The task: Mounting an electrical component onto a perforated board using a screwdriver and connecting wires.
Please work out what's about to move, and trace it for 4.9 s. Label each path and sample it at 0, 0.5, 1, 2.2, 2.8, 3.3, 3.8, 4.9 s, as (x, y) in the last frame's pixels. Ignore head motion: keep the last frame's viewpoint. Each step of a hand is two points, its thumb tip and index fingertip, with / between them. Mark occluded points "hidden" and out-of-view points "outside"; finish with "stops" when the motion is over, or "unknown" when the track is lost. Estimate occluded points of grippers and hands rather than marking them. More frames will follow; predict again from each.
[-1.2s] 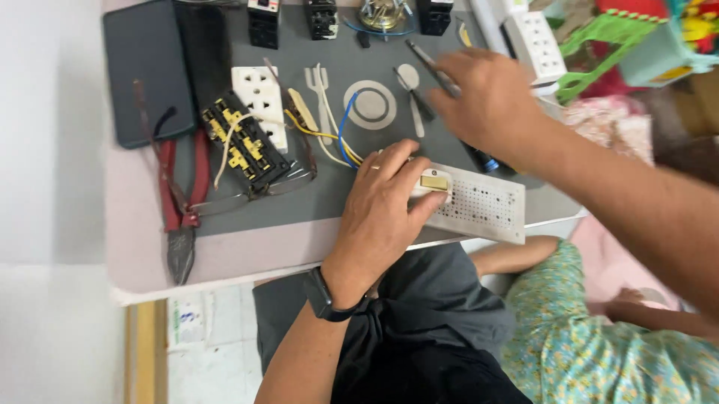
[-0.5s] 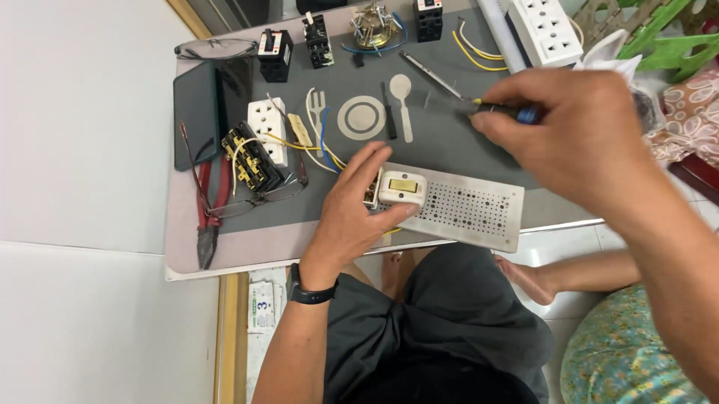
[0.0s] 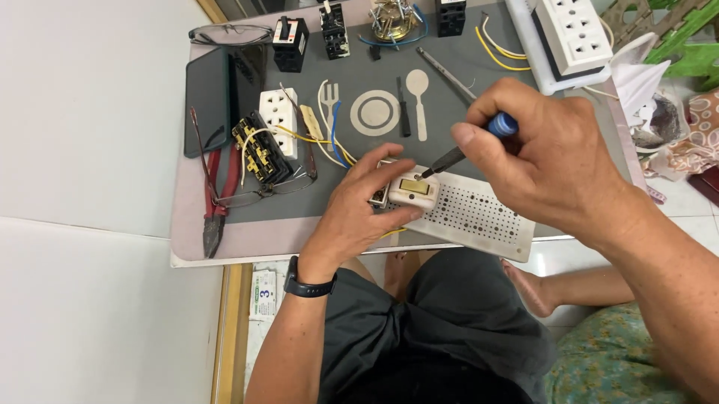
blue-handled screwdriver: (470, 147) (456, 144) (454, 146) (424, 162) (419, 173) (412, 175) (426, 167) (418, 177)
left hand: (416, 218)/(413, 168) (412, 215)/(412, 172) (409, 218)/(401, 154) (407, 212)/(405, 172) (406, 212)/(402, 172) (407, 212)/(404, 175) stops
right hand: (465, 131)/(480, 131) (447, 135)/(461, 132) (448, 134)/(461, 131) (457, 135)/(448, 141) (469, 166)/(471, 160) (451, 152)/(454, 156) (459, 156)/(484, 153) (457, 166)/(457, 160)

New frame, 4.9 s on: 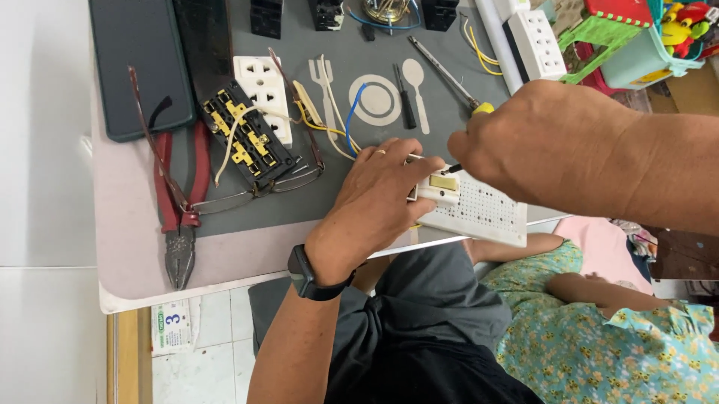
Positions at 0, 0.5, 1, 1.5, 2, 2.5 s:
right hand: (500, 158)/(499, 152) (490, 160)/(482, 159) (501, 141)/(497, 136) (500, 151)/(491, 142) (481, 149)/(506, 150) (481, 165)/(501, 151)

